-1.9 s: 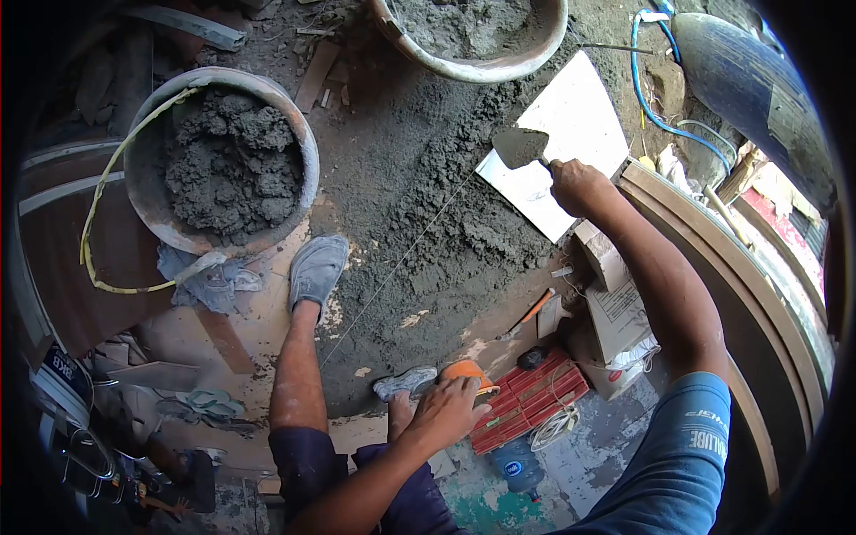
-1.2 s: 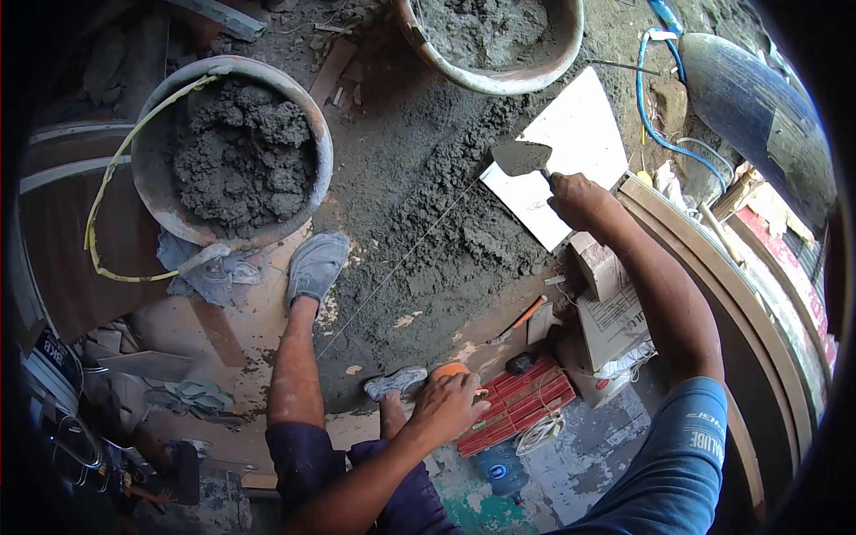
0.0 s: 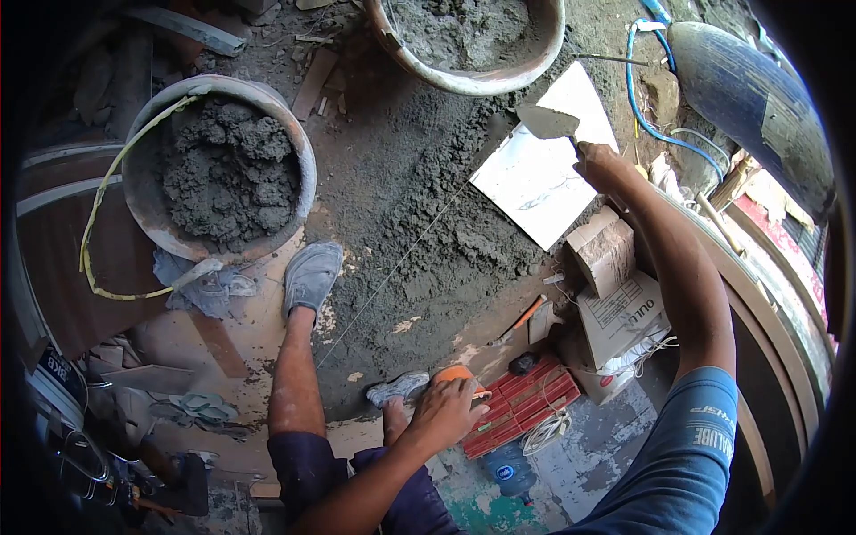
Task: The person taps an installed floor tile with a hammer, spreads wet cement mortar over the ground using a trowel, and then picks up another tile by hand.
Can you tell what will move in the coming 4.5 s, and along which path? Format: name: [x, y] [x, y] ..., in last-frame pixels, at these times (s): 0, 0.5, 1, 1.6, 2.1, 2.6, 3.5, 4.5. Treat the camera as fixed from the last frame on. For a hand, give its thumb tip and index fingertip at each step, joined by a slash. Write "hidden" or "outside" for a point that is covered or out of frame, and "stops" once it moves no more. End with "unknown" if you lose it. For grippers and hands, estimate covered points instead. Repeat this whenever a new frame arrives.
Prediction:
steel trowel with wooden handle: [555, 124] [578, 87] [583, 87] [595, 78] [578, 108] [511, 185] [549, 95] [546, 109]
left hand: [486, 410]/[471, 384] [485, 411]/[469, 387] [482, 408]/[468, 390] [481, 410]/[467, 386] [483, 412]/[468, 386] [482, 412]/[467, 389] [469, 416]/[456, 398] [472, 416]/[460, 398]
right hand: [580, 163]/[584, 157] [600, 126]/[603, 124] [602, 120]/[603, 122] [617, 108]/[617, 110] [607, 143]/[607, 145] [562, 208]/[558, 206] [533, 125]/[541, 119] [533, 132]/[541, 135]

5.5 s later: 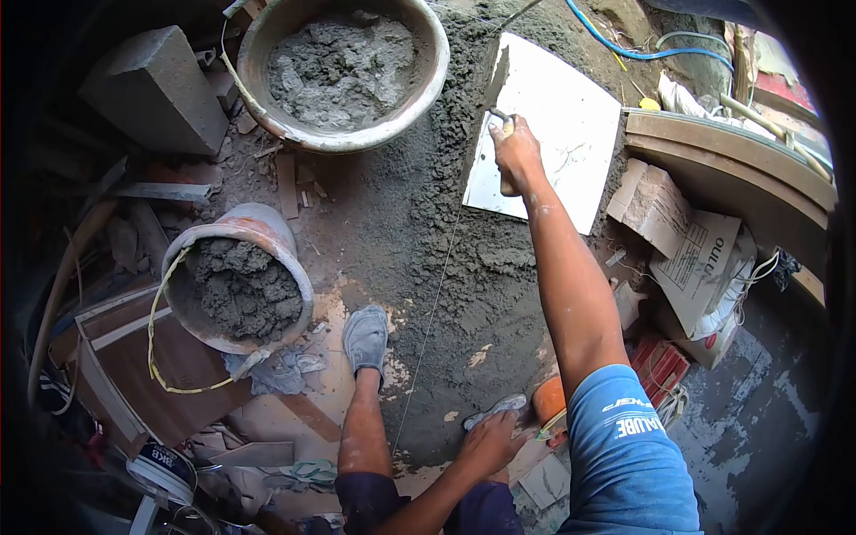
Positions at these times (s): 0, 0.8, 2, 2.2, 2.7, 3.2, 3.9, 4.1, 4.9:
steel trowel with wooden handle: [495, 96] [493, 324] [504, 307] [504, 307] [506, 326] [544, 349] [559, 308] [531, 250] [596, 248]
left hand: [528, 435]/[512, 417] [528, 439]/[511, 422] [531, 431]/[516, 411] [530, 429]/[514, 410] [527, 438]/[511, 422] [518, 452]/[504, 439] stops
right hand: [495, 131]/[510, 129] [511, 343]/[521, 328] [486, 111]/[502, 81] [489, 109]/[505, 77] [520, 344]/[523, 325] [541, 362]/[550, 353] [549, 337]/[558, 322] [546, 270]/[547, 262] [622, 269]/[619, 262]

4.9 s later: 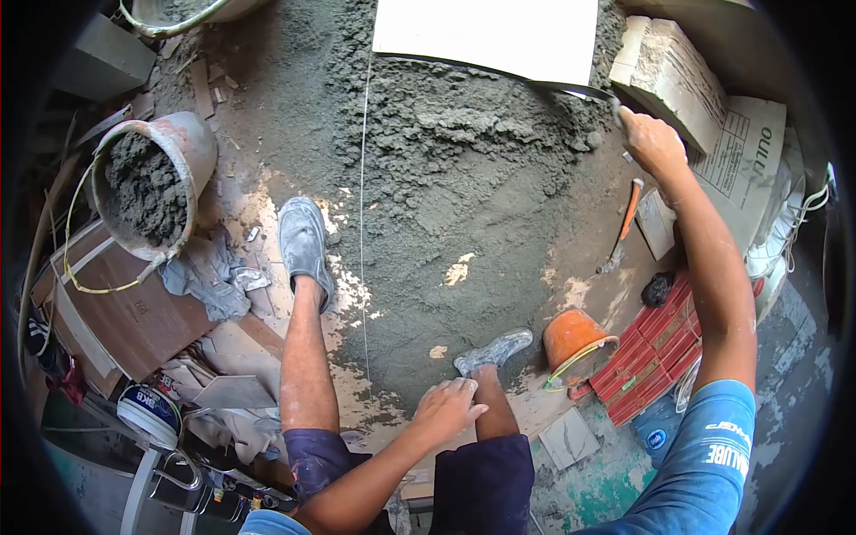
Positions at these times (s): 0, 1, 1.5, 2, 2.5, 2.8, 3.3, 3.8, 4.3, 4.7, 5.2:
steel trowel with wooden handle: [584, 92] [553, 276] [568, 308] hidden hidden hidden hidden hidden [545, 279] [584, 308] [501, 260]
cement-stained bucket with yellow handle: [152, 185] [145, 187] [362, 460] [557, 329] [499, 216] [517, 325] hidden hidden hidden hidden hidden
left hand: [483, 406]/[471, 385] [75, 255]/[86, 263] unknown
right hand: [634, 128]/[629, 120] [528, 302]/[536, 300] [525, 367]/[483, 357] [642, 414]/[648, 364] [578, 251]/[608, 246] [599, 371]/[599, 351] unknown

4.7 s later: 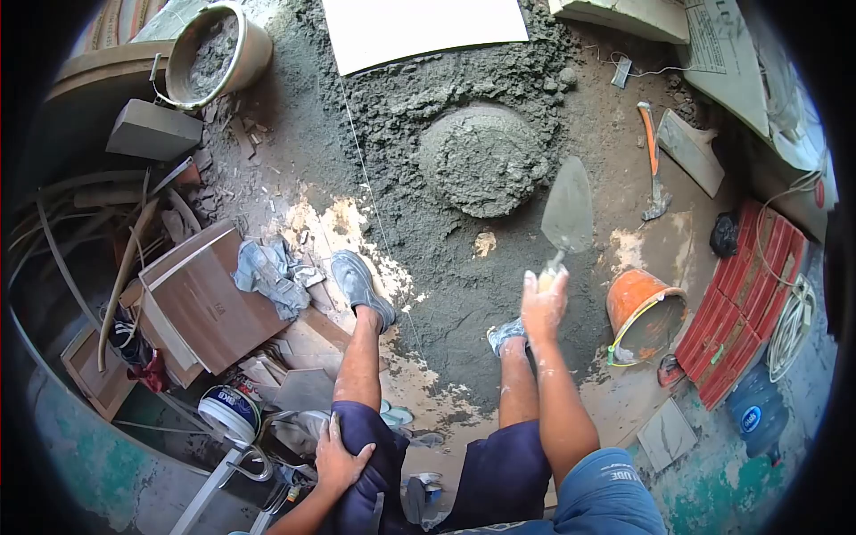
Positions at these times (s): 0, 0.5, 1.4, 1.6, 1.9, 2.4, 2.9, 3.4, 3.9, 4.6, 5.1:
steel trowel with wooden handle: [567, 221] [463, 193] [453, 179] [452, 193] [448, 192] [406, 179] [399, 181] [437, 169] [432, 165] [405, 171] [393, 166]
right hand: [529, 273]/[550, 265] [446, 240]/[463, 227] [438, 216]/[453, 209] [431, 233]/[447, 225] [425, 233]/[441, 227] [411, 229]/[425, 219] [416, 240]/[429, 227] [440, 217]/[455, 206] [443, 225]/[456, 210] [422, 225]/[430, 211] [412, 210]/[420, 201]

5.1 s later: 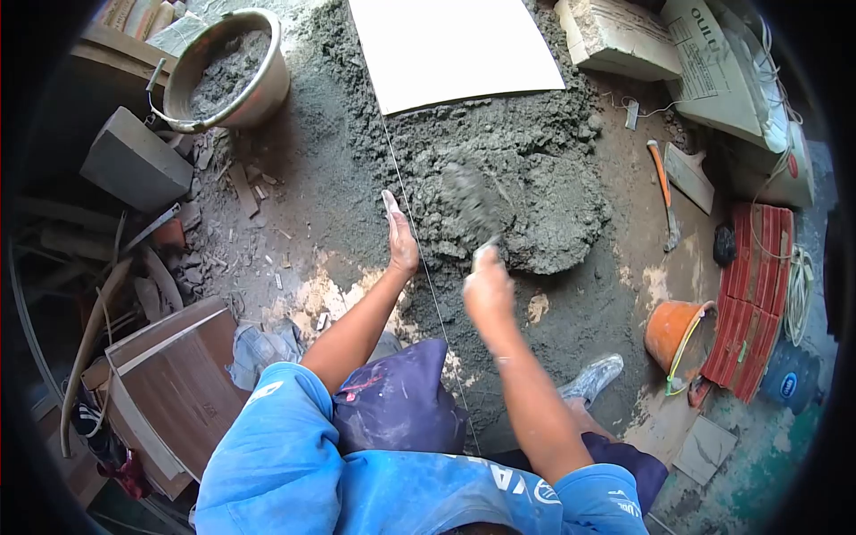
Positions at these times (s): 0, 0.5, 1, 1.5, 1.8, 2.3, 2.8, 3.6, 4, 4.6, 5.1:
steel trowel with wooden handle: [479, 211] [456, 227] [508, 189] [450, 205] [467, 190] [459, 175] [496, 192] [446, 168] [461, 221] [514, 274] [493, 302]
right hand: [482, 272]/[491, 260] [453, 297]/[463, 281] [500, 250]/[514, 239] [442, 267]/[455, 251] [446, 270]/[459, 253] [452, 252]/[467, 234] [457, 263]/[473, 250] [483, 190]/[502, 185] [494, 230]/[512, 232] [523, 302]/[533, 301] [482, 336]/[494, 338]

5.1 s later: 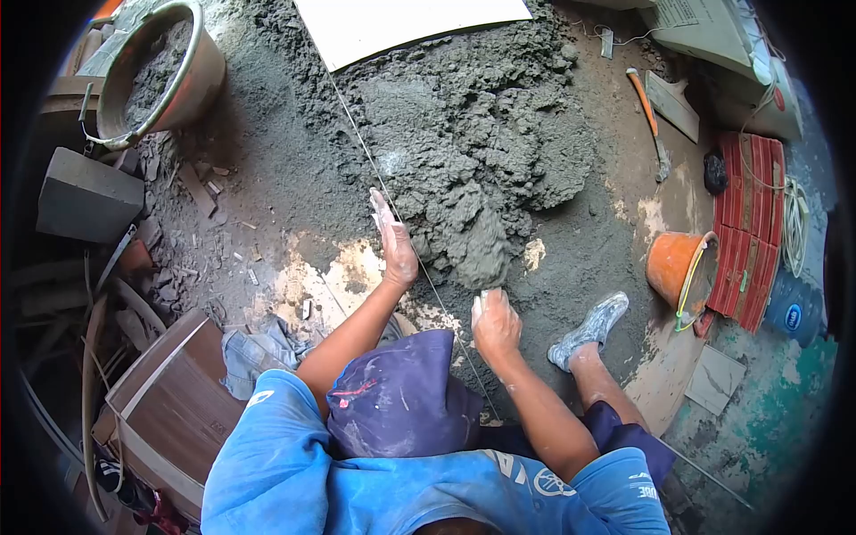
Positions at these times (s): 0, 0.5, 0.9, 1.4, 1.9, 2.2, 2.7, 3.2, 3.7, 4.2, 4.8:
steel trowel with wooden handle: [487, 257] [502, 232] [449, 239] [431, 167] [397, 117] [441, 111] [467, 179] [581, 130] [593, 151] [563, 115] [556, 35]
left hand: [396, 224]/[375, 191] [407, 242]/[382, 207] [406, 234]/[383, 201] [376, 177]/[356, 153] unknown
right hand: [481, 296]/[495, 296] [477, 296]/[488, 293] [458, 292]/[466, 286] [436, 226]/[447, 220] [411, 179]/[418, 177] [448, 164]/[457, 160] [497, 236]/[502, 222] [581, 200]/[596, 200] [613, 214]/[619, 205] [606, 139]/[606, 127] [590, 59]/[594, 48]

